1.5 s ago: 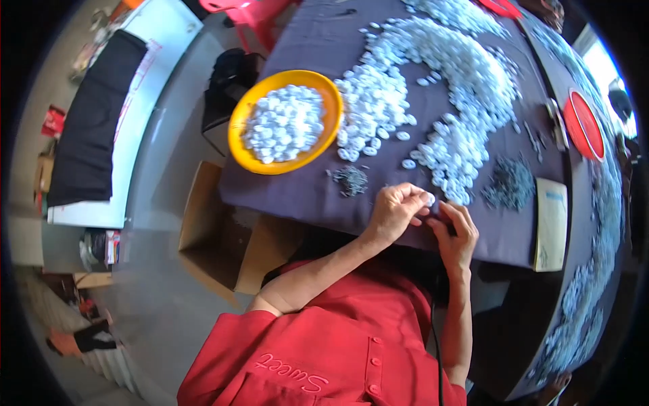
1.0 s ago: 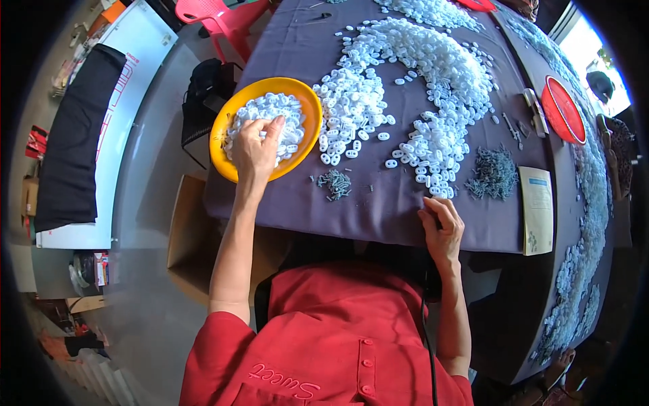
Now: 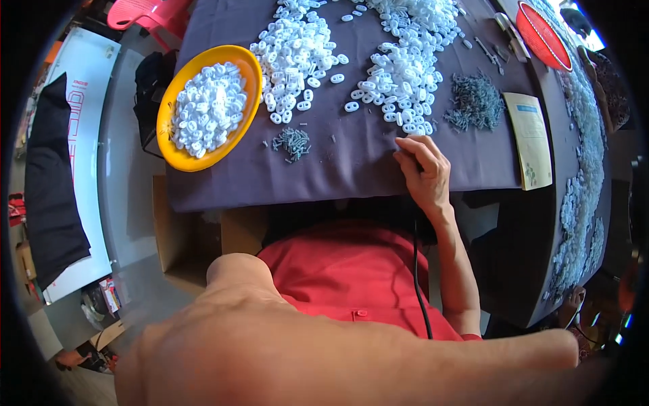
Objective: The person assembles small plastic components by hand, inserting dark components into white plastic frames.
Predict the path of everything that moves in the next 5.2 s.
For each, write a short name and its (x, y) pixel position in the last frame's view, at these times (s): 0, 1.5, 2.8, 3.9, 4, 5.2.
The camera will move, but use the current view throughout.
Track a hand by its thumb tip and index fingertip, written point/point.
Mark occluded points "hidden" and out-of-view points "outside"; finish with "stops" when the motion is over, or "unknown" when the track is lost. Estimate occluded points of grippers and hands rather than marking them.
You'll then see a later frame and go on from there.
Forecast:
left hand: outside (46, 229)/(51, 221) (50, 161)/(50, 153) (62, 170)/(58, 155) (62, 171)/(59, 156) (60, 302)/(45, 278)
right hand: (401, 153)/(401, 141) (541, 368)/(564, 359) (456, 352)/(459, 354) (453, 357)/(455, 368) (452, 358)/(455, 368) (537, 403)/outside

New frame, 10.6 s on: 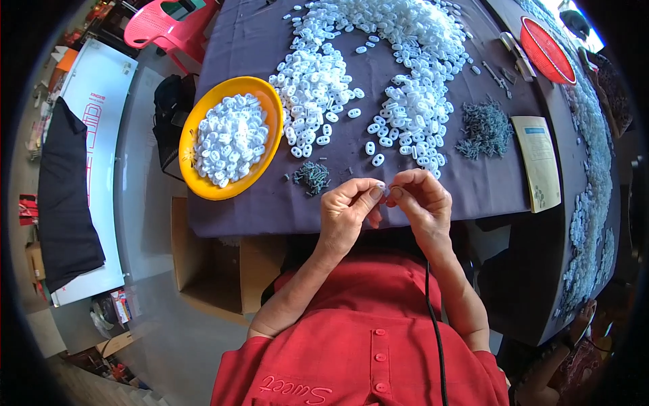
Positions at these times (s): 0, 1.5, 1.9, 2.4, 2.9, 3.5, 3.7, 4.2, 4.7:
white oval plastic frame: (381, 187) (381, 185) (380, 187) (364, 176) (366, 180) (376, 179) stops
white oval plastic frame: (378, 159) (378, 159) (378, 159) (378, 159) (381, 156) (390, 173) (389, 174) (385, 177) (382, 174)
small dark pin: (387, 190) (387, 187) (384, 186) (368, 174) (372, 177) (381, 178) (380, 178) hidden hidden
left hand: (379, 187)/(384, 186) (380, 185)/(383, 182) (380, 185)/(382, 188) (367, 179)/(369, 177) (366, 178)/(367, 177) (376, 180)/(376, 180) (375, 181)/(376, 181) (375, 183)/(375, 181) (376, 179)/(376, 176)
right hand: (395, 190)/(396, 182) (392, 191)/(394, 183) (392, 188)/(393, 179) (395, 173)/(392, 160) (387, 159)/(384, 152) (396, 175)/(390, 166) (394, 177)/(389, 168) (388, 180)/(384, 171) (386, 179)/(384, 168)

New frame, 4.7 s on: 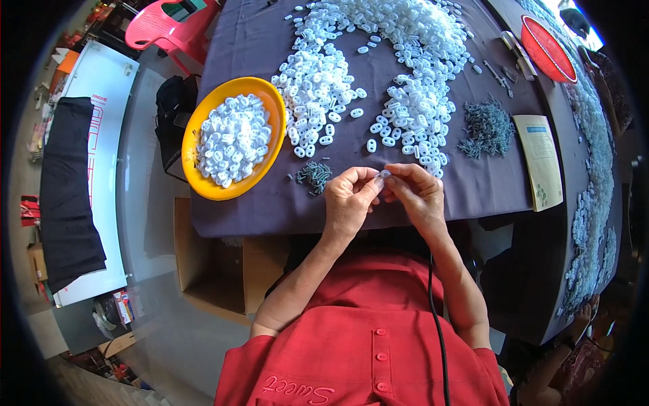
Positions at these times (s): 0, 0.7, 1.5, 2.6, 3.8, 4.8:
white oval plastic frame: (380, 177) (386, 178) (395, 180) (390, 186) (373, 184) hidden
white oval plastic frame: (385, 174) (388, 172) (395, 178) (390, 185) (372, 183) hidden
left hand: (379, 178)/(379, 176) (384, 177)/(385, 176) (392, 178)/(395, 179) (383, 182)/(388, 185) (361, 179)/(368, 181) (245, 142)/(243, 143)
right hand: (389, 178)/(386, 167) (394, 174)/(390, 166) (399, 188)/(396, 169) (389, 193)/(388, 178) (388, 194)/(388, 182) (387, 168)/(386, 165)

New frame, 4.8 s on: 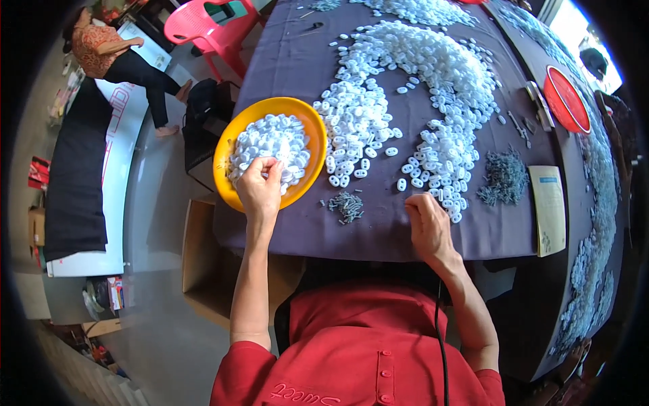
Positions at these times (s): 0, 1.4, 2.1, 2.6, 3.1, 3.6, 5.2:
white oval plastic frame: hidden (423, 200) (419, 217) (424, 221) (422, 221) hidden hidden
small dark pin: hidden hidden hidden (428, 220) (425, 219) (424, 219) (414, 217)
left hand: (282, 162)/(280, 162) (422, 196)/(422, 196) (416, 214)/(417, 210) (422, 219)/(422, 215) (422, 219)/(420, 216) (421, 217)/(421, 216) (410, 214)/(412, 213)
right hand: (412, 207)/(412, 204) (454, 213)/(454, 210) (427, 219)/(425, 214) (431, 224)/(435, 211) (429, 224)/(432, 214) (427, 221)/(428, 215) (416, 221)/(417, 218)

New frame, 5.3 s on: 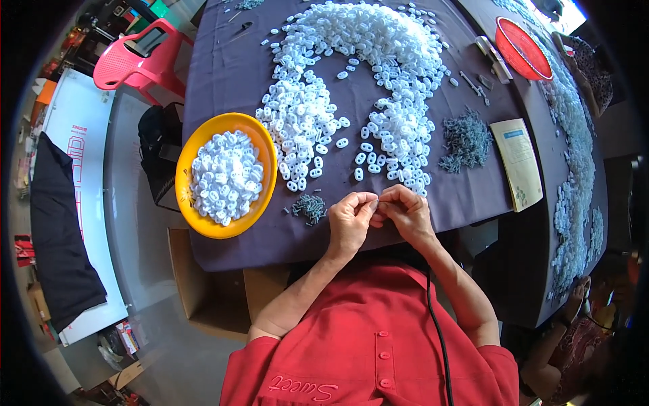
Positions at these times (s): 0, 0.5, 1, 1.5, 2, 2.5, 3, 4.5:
white oval plastic frame: hidden (391, 176) (385, 180) (378, 185) (384, 186) (386, 187) (390, 188) (385, 192)
small dark pin: (378, 201) (375, 194) (372, 189) (375, 188) (378, 187) (381, 186) (377, 191) hidden
left hand: (374, 200)/(376, 198) (372, 195)/(372, 192) (367, 192)/(365, 189) (365, 186)/(365, 181) (374, 189)/(373, 185) (372, 191)/(371, 186) (372, 194)/(370, 188) (379, 194)/(380, 191)
right hand: (382, 205)/(382, 202) (399, 182)/(396, 176) (378, 175)/(376, 170) (383, 191)/(378, 183) (388, 189)/(383, 183) (392, 192)/(389, 181) (393, 190)/(386, 182) (388, 194)/(384, 187)

